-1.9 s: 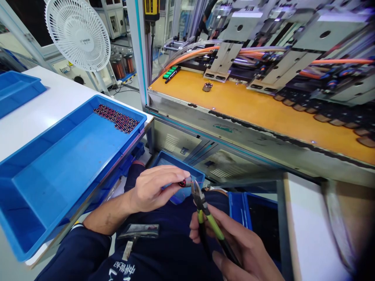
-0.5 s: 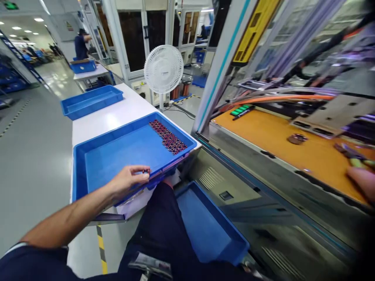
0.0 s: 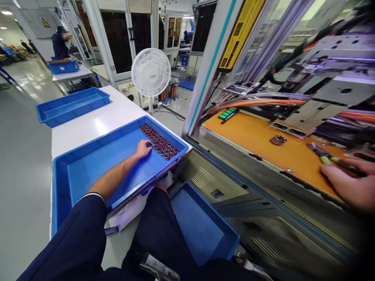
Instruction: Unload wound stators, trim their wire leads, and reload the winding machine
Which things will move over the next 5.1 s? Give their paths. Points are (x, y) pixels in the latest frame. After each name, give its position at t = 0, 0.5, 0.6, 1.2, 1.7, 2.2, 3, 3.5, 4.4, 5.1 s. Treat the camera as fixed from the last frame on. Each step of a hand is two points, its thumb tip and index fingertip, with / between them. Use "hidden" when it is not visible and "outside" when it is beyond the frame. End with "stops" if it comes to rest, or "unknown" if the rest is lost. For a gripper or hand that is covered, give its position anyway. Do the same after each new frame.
green and black wire cutters: hidden (338, 156) (334, 159) (334, 159) (344, 173) stops
copper-wound stator: (278, 140) (278, 140) (278, 140) (275, 140) (239, 223) (249, 261) (249, 278) (238, 279) outside outside
left hand: (154, 144)/(152, 141) (161, 142)/(159, 135) (175, 141)/(174, 128) (321, 135)/(311, 123) (273, 270)/(284, 220) outside/(290, 259) outside/(291, 271) outside outside outside

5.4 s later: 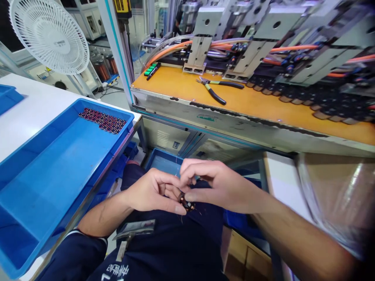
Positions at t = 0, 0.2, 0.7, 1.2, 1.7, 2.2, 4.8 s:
copper-wound stator: (187, 202) (180, 196) (182, 198) (179, 196) (177, 200) (181, 200) hidden
left hand: (186, 217)/(190, 195) (179, 211)/(184, 188) (180, 215)/(186, 190) (179, 222)/(186, 188) (176, 224)/(184, 193) (181, 217)/(188, 194) unknown
right hand: (184, 194)/(185, 191) (182, 179)/(191, 190) (186, 192)/(191, 204) (189, 194)/(195, 209) (200, 203)/(197, 194) (196, 201)/(192, 204) unknown

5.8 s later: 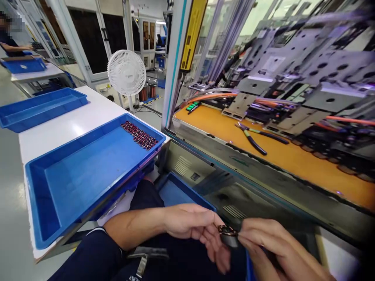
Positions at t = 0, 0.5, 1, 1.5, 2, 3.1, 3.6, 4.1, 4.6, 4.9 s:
green and black wire cutters: (254, 136) (254, 136) (254, 136) (254, 136) (254, 136) (254, 136) (254, 136) (253, 136) (236, 244) (219, 243)
copper-wound stator: (228, 235) (227, 225) (227, 225) (225, 222) (232, 220) (219, 220) (214, 215) (199, 192) (202, 189) (206, 197)
left hand: (208, 214)/(225, 235) (221, 227)/(223, 221) (230, 241)/(219, 218) (227, 238)/(225, 221) (232, 245)/(229, 208) (225, 230)/(237, 226) (216, 229)/(228, 229) (200, 199)/(207, 196) (203, 198)/(210, 194) (206, 204)/(213, 199)
right hand: (246, 234)/(239, 236) (246, 239)/(244, 240) (248, 233)/(249, 238) (229, 231)/(216, 220) (235, 223)/(235, 221) (269, 257)/(258, 242) (249, 202)/(251, 213) (244, 142)/(252, 143) (232, 249)/(229, 224) (217, 264)/(216, 224)

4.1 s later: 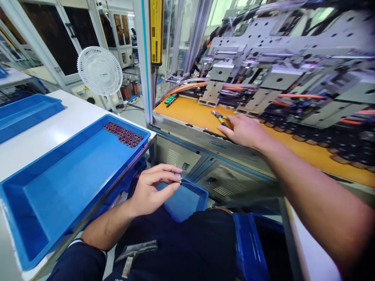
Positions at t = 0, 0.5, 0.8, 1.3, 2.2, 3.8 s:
green and black wire cutters: (224, 120) (215, 215) (202, 217) (200, 213) (210, 219) (202, 220)
copper-wound stator: (176, 180) (180, 176) (184, 183) (184, 185) (184, 187) (182, 189)
left hand: (178, 186)/(183, 182) (181, 184)/(186, 180) (184, 189)/(189, 183) (185, 189)/(189, 184) (184, 196)/(187, 180) (181, 197)/(183, 188)
right hand: (216, 127)/(224, 127) (213, 223)/(209, 202) (200, 240)/(197, 205) (200, 231)/(195, 200) (216, 248)/(207, 209) (208, 247)/(193, 211)

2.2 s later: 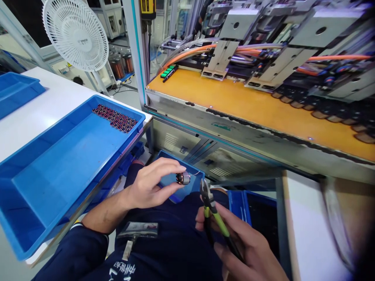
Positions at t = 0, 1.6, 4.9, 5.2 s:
green and black wire cutters: (212, 213) (201, 212) (217, 85) (217, 85)
left hand: (182, 187)/(187, 171) (178, 189)/(181, 181) outside unknown
right hand: (216, 238)/(209, 201) (208, 238)/(192, 202) unknown

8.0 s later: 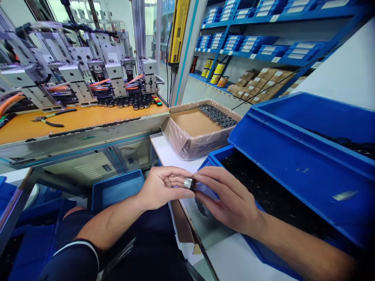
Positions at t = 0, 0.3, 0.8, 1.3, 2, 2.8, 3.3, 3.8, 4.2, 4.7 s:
bare steel stator core: (188, 183) (185, 184) (184, 182) (184, 183) (188, 188) (159, 175) (162, 174) (163, 173) (175, 183) (175, 188)
black plastic end cap: (193, 184) (190, 185) (189, 183) (188, 186) (189, 183) (157, 175) (159, 174) (160, 173) (172, 182) (172, 187)
black plastic end cap: hidden hidden hidden hidden hidden hidden hidden (209, 158) (180, 184) (180, 189)
left hand: (196, 200)/(193, 177) (192, 201)/(190, 177) (191, 198)/(189, 176) (189, 199)/(188, 176) (195, 199)/(189, 179) (173, 188)/(168, 171) (170, 186)/(169, 170) (170, 187)/(169, 168) (182, 198)/(180, 177) (182, 205)/(180, 180)

